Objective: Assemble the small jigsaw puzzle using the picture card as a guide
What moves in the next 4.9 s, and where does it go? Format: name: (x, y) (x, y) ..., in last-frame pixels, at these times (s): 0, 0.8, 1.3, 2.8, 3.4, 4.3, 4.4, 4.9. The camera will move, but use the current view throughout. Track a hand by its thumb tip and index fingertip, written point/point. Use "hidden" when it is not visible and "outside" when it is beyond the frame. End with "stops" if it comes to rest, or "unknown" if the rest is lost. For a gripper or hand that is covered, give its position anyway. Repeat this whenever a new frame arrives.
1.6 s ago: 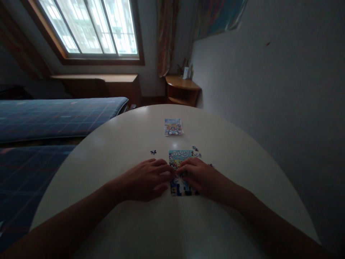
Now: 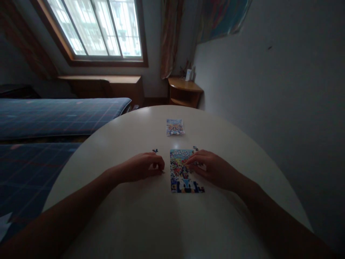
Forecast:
blue patterned jigsaw piece: hidden hidden hidden (201, 163) (198, 165) (210, 167) (210, 167) (204, 171)
cartoon-printed jigsaw piece: (186, 165) (190, 166) (195, 167) stops
left hand: (161, 172)/(162, 171) (181, 181)/(183, 175) (182, 202)/(194, 183) (180, 200)/(194, 183) (180, 199)/(194, 183) (180, 196)/(195, 183) stops
right hand: (190, 166)/(186, 166) (190, 165)/(192, 165) (197, 169)/(197, 169) (202, 165)/(201, 166) (197, 164)/(201, 163) (213, 171)/(211, 166) (213, 171)/(211, 167) (208, 172)/(206, 172)

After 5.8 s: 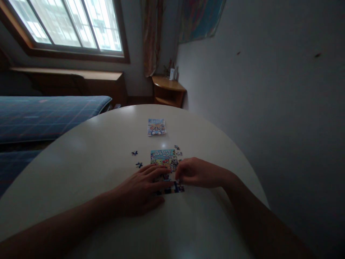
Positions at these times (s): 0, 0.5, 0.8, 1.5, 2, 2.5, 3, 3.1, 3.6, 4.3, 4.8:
pale patterned jigsaw piece: (179, 153) (179, 153) (179, 153) (179, 153) (179, 153) (180, 152) (179, 161) (179, 170) (178, 177) stops
right hand: (182, 181)/(176, 183) (181, 181)/(176, 183) (181, 182)/(177, 185) (181, 181)/(178, 182) (180, 183)/(182, 183) (181, 155)/(181, 153) (181, 163)/(181, 163) (180, 171)/(180, 170) (180, 179)/(180, 178) (182, 164)/(180, 160) (183, 166)/(182, 166)

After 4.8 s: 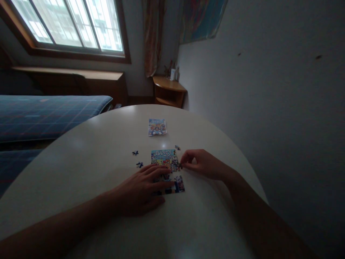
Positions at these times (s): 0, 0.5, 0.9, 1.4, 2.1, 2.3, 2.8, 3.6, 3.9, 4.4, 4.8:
multicolored jigsaw piece: (177, 147) (177, 147) (177, 147) (177, 147) (177, 147) (177, 147) (177, 147) (177, 147) (177, 147) (185, 153) (188, 158)
right hand: (183, 166)/(182, 166) (180, 171)/(178, 172) (181, 172)/(179, 172) (180, 169)/(175, 170) (179, 172)/(182, 172) (179, 173)/(182, 173) (177, 176)/(177, 172) (178, 176)/(178, 173) (178, 161)/(175, 159) (185, 157)/(181, 154) (189, 161)/(188, 159)

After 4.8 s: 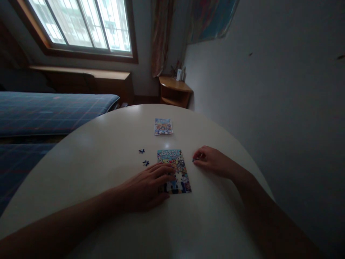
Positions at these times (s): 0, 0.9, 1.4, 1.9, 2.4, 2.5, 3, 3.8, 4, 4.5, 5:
blue and white jigsaw piece: (146, 163) (146, 163) (146, 163) (146, 163) (146, 163) (146, 163) (146, 162) (146, 163) (146, 163) (147, 163) (163, 168)
multicolored jigsaw piece: (194, 159) (187, 165) (179, 170) (176, 168) (178, 164) (181, 164) (179, 168) (177, 172) (177, 174) (178, 177) hidden
left hand: (167, 194)/(177, 182) (145, 164)/(146, 162) (146, 164)/(147, 163) (146, 164)/(147, 163) (146, 164)/(147, 163) (146, 164)/(147, 163) (146, 164)/(147, 163) (146, 165)/(147, 163) (146, 164)/(147, 163) (146, 164)/(148, 164) (161, 168)/(160, 169)
right hand: (195, 162)/(194, 161) (187, 166)/(187, 168) (181, 171)/(178, 172) (180, 172)/(175, 172) (184, 166)/(179, 165) (184, 167)/(181, 166) (180, 170)/(178, 170) (177, 174)/(177, 174) (177, 174)/(177, 174) (178, 172)/(179, 173) (167, 175)/(165, 170)

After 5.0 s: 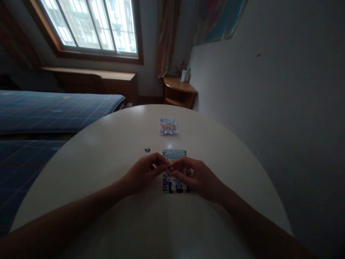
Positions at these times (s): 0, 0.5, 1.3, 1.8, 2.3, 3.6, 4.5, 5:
blue and white jigsaw piece: (169, 167) (171, 171) (173, 174) (172, 176) hidden (184, 185) stops
left hand: (167, 167)/(165, 168) (167, 172)/(168, 172) (165, 183)/(173, 172) (167, 183)/(173, 173) (166, 183)/(172, 173) (166, 183)/(172, 172) (146, 152)/(147, 151) (149, 156)/(152, 153)
right hand: (172, 174)/(170, 169) (174, 173)/(171, 172) (175, 177)/(169, 176) (174, 177)/(168, 177) (182, 182)/(171, 180) (182, 177)/(188, 179) (184, 168)/(192, 173) (182, 167)/(190, 173)

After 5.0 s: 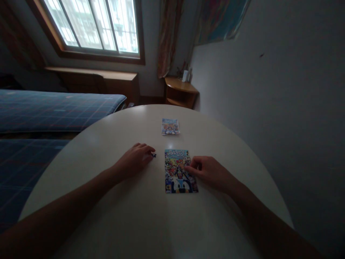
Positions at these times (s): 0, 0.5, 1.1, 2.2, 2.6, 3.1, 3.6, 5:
dark blue jigsaw piece: (154, 155) (154, 157) (169, 170) hidden hidden hidden hidden (174, 185)
left hand: (151, 156)/(155, 153) (154, 158)/(154, 156) (168, 170)/(170, 169) (174, 175)/(177, 178) (173, 176)/(176, 176) (172, 178)/(176, 177) (170, 188)/(176, 185) (170, 174)/(171, 155)
right hand: (184, 167)/(192, 174) (184, 167)/(192, 174) (181, 175)/(182, 172) (178, 190)/(174, 166) (179, 191)/(174, 166) (179, 190)/(174, 166) (179, 193)/(174, 165) (182, 179)/(180, 155)

